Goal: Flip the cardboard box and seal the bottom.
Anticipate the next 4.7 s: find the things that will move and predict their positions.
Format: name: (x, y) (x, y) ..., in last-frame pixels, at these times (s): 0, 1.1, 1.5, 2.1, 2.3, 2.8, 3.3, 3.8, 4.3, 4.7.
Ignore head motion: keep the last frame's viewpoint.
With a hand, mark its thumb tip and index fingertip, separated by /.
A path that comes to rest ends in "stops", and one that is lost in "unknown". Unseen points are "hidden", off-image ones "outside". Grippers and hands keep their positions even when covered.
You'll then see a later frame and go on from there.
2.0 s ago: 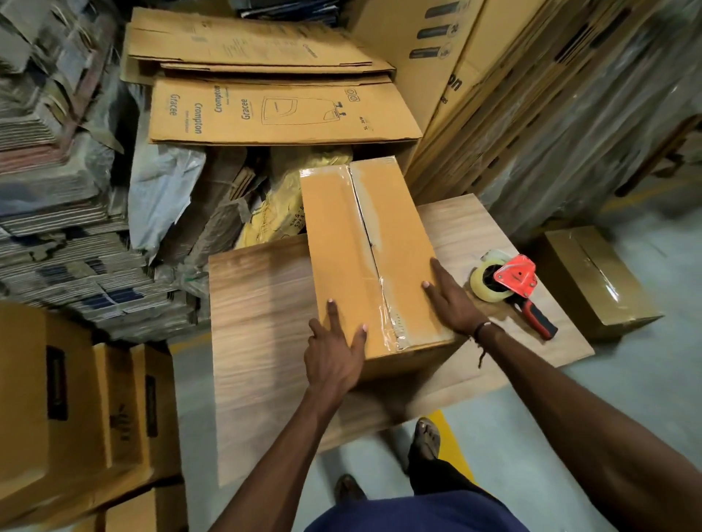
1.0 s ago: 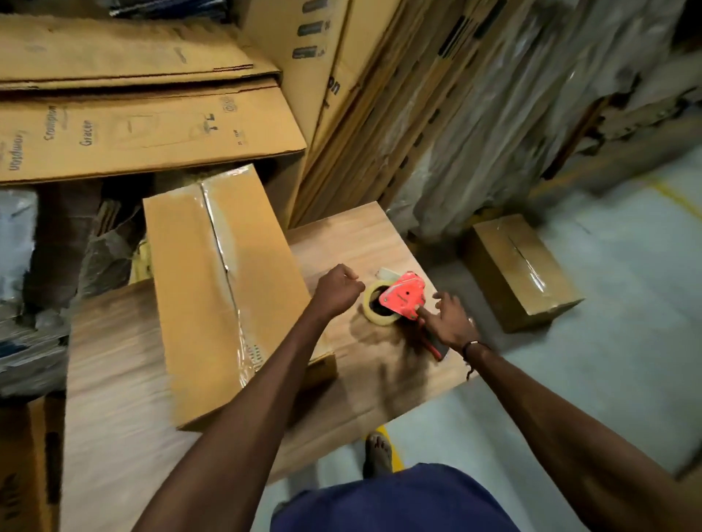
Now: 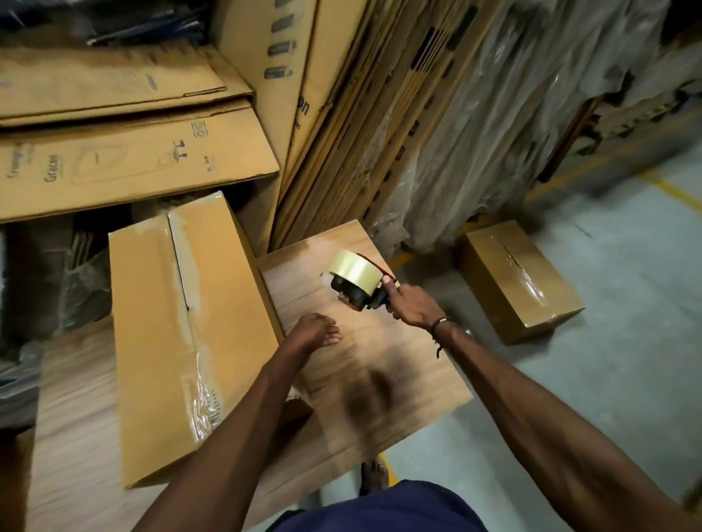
red tape dispenser: (360, 281) (108, 393) (110, 453) (146, 460) (141, 457) (146, 461) (133, 482) (209, 431) (253, 406) (267, 397)
left hand: (326, 327)/(336, 329) (120, 439)/(130, 425) (83, 475)/(91, 484) (102, 485)/(117, 491) (100, 481)/(117, 487) (117, 473)/(127, 484) (129, 475)/(130, 467) (143, 458)/(126, 466) (206, 422)/(139, 421) (238, 413)/(202, 387)
right hand: (385, 276)/(392, 312) (167, 348)/(160, 409) (169, 391)/(201, 439) (198, 401)/(240, 437) (193, 398)/(238, 433) (191, 402)/(241, 431) (187, 405)/(241, 438) (244, 372)/(292, 400) (278, 353)/(324, 378) (288, 347)/(332, 373)

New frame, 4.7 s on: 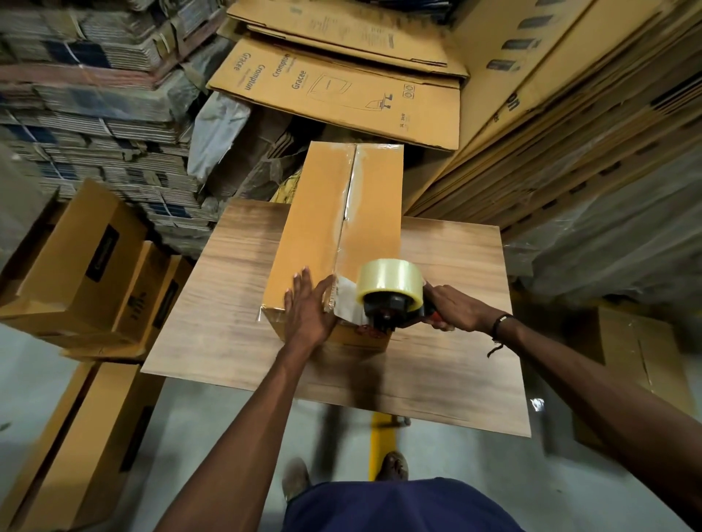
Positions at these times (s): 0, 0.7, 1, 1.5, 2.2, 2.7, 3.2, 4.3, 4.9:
red tape dispenser: (389, 297) (432, 301) (434, 303) (432, 307) (424, 295) (432, 290) (459, 296) (453, 316) (456, 316)
left hand: (344, 308)/(329, 276) (372, 305)/(362, 269) (380, 314)/(381, 278) (385, 306)/(392, 301) (404, 293)/(396, 290) (392, 295)/(393, 281) (386, 300)/(393, 280) (383, 304)/(393, 280) (382, 297)/(391, 282)
right hand: (417, 276)/(433, 320) (460, 282)/(469, 327) (463, 283)/(473, 327) (464, 286)/(481, 330) (453, 281)/(467, 323) (462, 274)/(476, 315) (477, 317)/(484, 336) (461, 360)/(464, 356) (427, 311)/(421, 322)

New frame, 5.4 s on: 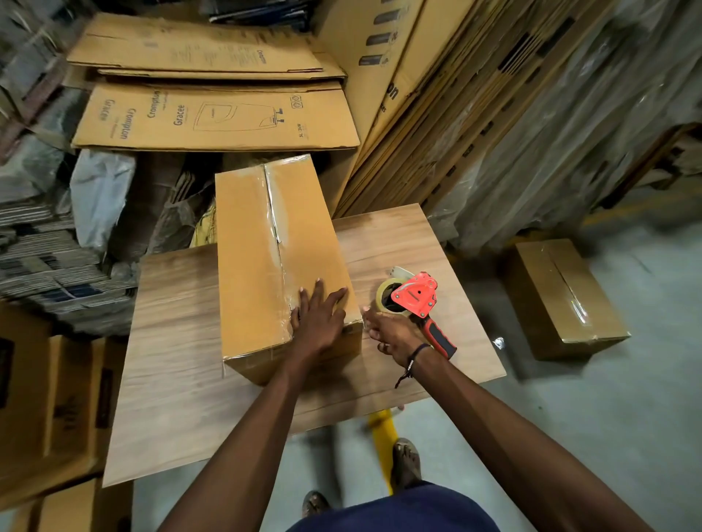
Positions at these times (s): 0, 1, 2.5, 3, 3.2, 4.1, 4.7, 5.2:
left hand: (340, 306)/(343, 288) (315, 313)/(320, 299) (302, 337)/(294, 316) (266, 356)/(270, 328) (250, 359)/(265, 328) (194, 379)/(241, 346) (213, 368)/(229, 351) (223, 362)/(231, 352)
right hand: (363, 307)/(367, 319) (347, 283)/(355, 288) (310, 338)/(303, 314) (343, 332)/(328, 312) (349, 330)/(329, 312) (368, 323)/(330, 315) (358, 322)/(333, 310) (359, 318)/(340, 308)

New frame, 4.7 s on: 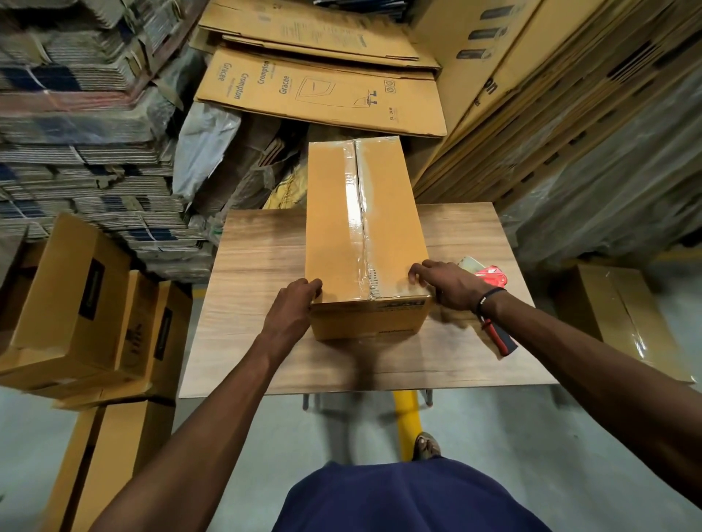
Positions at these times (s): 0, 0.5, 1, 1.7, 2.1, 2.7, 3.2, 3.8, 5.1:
taped brown cardboard box: (364, 230) (365, 230) (363, 231) (364, 228) (366, 228) (364, 230) (362, 230) (362, 228) (358, 212)
left hand: (299, 311)/(314, 299) (309, 307)/(319, 299) (297, 309)/(320, 287) (315, 307)/(324, 285) (367, 285)/(301, 276) (331, 302)/(307, 287) (335, 280)/(311, 274) (360, 231)/(308, 235) (326, 205)/(308, 199)
right hand: (436, 296)/(414, 281) (435, 294)/(418, 282) (438, 293)/(420, 283) (434, 305)/(420, 286) (379, 279)/(431, 261) (407, 294)/(432, 272) (396, 275)/(429, 258) (367, 226)/(414, 225) (381, 211)/(404, 199)

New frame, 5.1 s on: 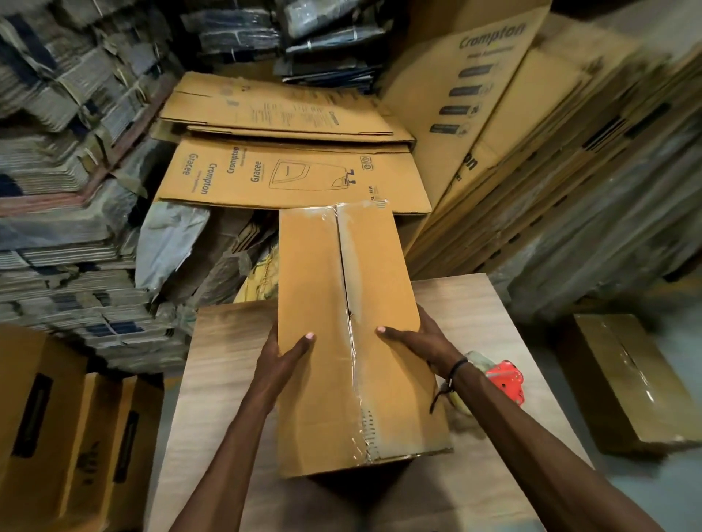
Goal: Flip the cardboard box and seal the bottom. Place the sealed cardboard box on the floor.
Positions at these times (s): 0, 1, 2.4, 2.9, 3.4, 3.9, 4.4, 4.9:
taped brown cardboard box: (351, 329) outside outside (600, 370) (576, 374) (570, 379) (586, 372) (586, 372)
left hand: (313, 333)/(290, 314) (651, 463)/(600, 374) (676, 351)/(632, 348) (584, 364)/(562, 362) (559, 375)/(542, 368) (556, 382)/(527, 377) (585, 366)/(581, 363) (701, 333)/(694, 326)
right hand: (378, 330)/(400, 302) outside outside (628, 367)/(623, 364) (603, 374)/(602, 370) (605, 385)/(601, 370) (642, 365)/(638, 353) outside

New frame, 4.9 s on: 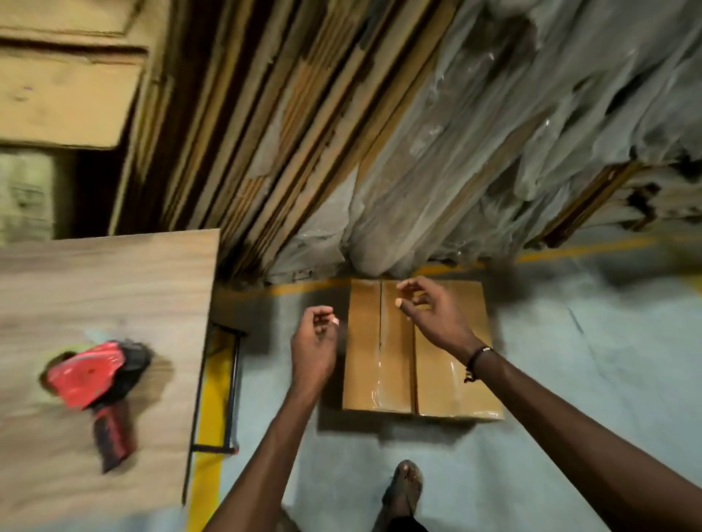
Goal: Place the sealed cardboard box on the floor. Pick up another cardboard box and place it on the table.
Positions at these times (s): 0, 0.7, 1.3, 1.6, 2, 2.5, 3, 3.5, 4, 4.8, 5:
left hand: (333, 320)/(332, 310) outside outside outside outside outside outside outside outside outside outside
right hand: (399, 302)/(399, 288) outside outside outside outside outside outside outside outside outside outside

